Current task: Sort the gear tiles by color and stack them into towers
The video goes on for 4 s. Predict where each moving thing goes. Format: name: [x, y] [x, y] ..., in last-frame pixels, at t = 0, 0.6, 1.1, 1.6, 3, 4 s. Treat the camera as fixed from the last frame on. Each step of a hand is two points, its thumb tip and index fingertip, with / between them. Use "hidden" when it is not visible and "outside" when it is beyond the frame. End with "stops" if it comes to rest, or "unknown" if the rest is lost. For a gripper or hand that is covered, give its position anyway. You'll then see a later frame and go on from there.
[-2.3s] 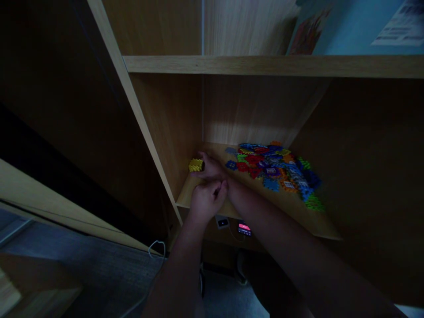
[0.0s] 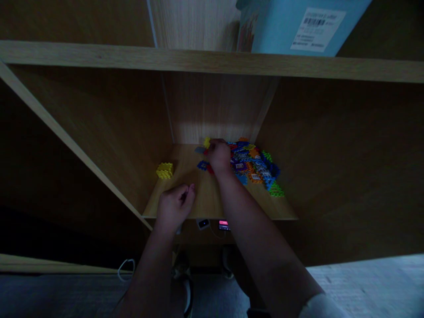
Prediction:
yellow gear tile: [207, 142] [183, 166] [181, 169] [179, 170] [164, 166] [162, 168]
right hand: [213, 146]/[209, 143] [192, 164]/[191, 163] [191, 169]/[186, 165] [187, 172]/[182, 165] [166, 170]/[170, 162] [168, 172]/[169, 168]

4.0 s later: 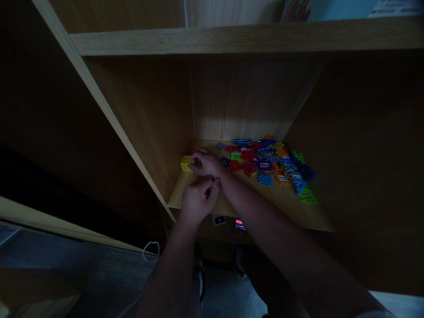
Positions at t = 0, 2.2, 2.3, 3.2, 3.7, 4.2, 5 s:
yellow gear tile: [279, 146] [278, 140] [273, 142] [202, 167] [198, 169] [200, 169] [191, 156]
left hand: [218, 183]/[211, 196] [216, 181]/[209, 195] [216, 181]/[210, 195] [198, 170]/[192, 165] [194, 169]/[189, 167] [192, 168]/[188, 167] [203, 176]/[198, 194]
right hand: [190, 166]/[191, 162] [283, 138]/[281, 138] unknown

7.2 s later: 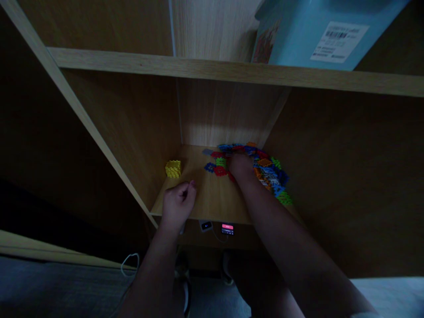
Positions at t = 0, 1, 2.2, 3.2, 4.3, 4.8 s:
yellow gear tile: hidden hidden [201, 175] [196, 167] [174, 162] [172, 165]
left hand: [194, 184]/[186, 201] [194, 185]/[187, 201] [197, 187]/[188, 204] [201, 193]/[190, 208] stops
right hand: [233, 158]/[234, 157] [232, 156]/[236, 154] [195, 184]/[191, 175] [199, 174]/[200, 164] [176, 165]/[182, 155] [175, 167]/[181, 157]

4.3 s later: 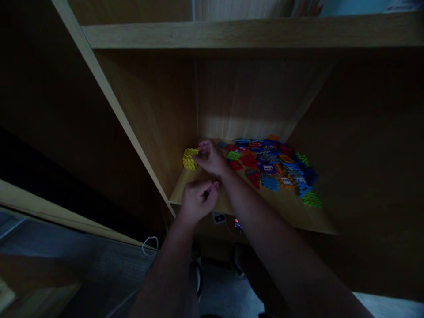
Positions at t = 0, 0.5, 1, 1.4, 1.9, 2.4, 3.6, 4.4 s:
yellow gear tile: hidden hidden hidden hidden [253, 174] [253, 174] [250, 178] [246, 189]
left hand: [217, 184]/[206, 199] [218, 184]/[207, 199] [218, 184]/[207, 198] [219, 182]/[210, 196] [223, 184]/[216, 195] stops
right hand: [193, 157]/[199, 147] [192, 159]/[198, 148] [193, 153]/[198, 148] [220, 171]/[219, 170] [256, 182]/[251, 173] [257, 181]/[255, 175] [255, 180]/[257, 172] [243, 196]/[249, 193]

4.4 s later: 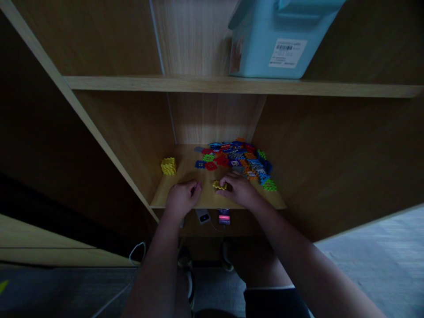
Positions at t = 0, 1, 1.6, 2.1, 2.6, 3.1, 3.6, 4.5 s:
yellow gear tile: [219, 185] [217, 182] [212, 184] [207, 175] [177, 150] [168, 159] stops
right hand: [218, 191]/[222, 188] [219, 188]/[223, 178] [219, 191]/[216, 173] [213, 181]/[211, 166] [179, 154]/[188, 147] [170, 163]/[179, 153] [170, 164]/[178, 153] [172, 159]/[179, 153]

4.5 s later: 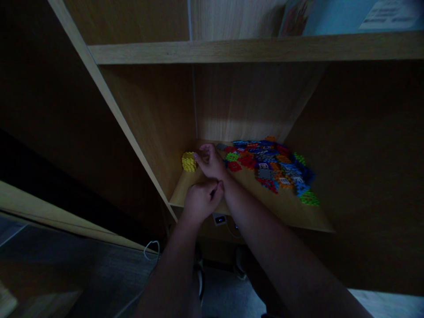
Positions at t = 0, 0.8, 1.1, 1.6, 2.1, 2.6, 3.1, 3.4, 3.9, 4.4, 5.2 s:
red square gear tile: [233, 166] [233, 166] [234, 166] [228, 167] [225, 169] [223, 178] [224, 179] [225, 180] [226, 180] [226, 180] [227, 184]
red square gear tile: [246, 162] hidden hidden [238, 169] [239, 169] [240, 169] [243, 168] [243, 168] [243, 168] [243, 168] [248, 174]
gray square gear tile: [264, 174] hidden hidden hidden hidden hidden hidden [264, 171] [269, 164] [268, 156] hidden
left hand: [221, 185]/[216, 197] [222, 185]/[214, 197] [222, 185]/[214, 197] [220, 183]/[215, 193] [227, 189]/[225, 176] [224, 185]/[222, 182] [224, 185]/[223, 183] stops
right hand: [194, 154]/[201, 148] [232, 172]/[241, 161] [236, 171]/[240, 164] [233, 171]/[236, 166] [230, 175]/[230, 174] [249, 165]/[245, 161] [261, 166]/[263, 163] [252, 173]/[255, 165] [271, 158]/[274, 156] [274, 160]/[272, 154] [246, 178]/[244, 173]

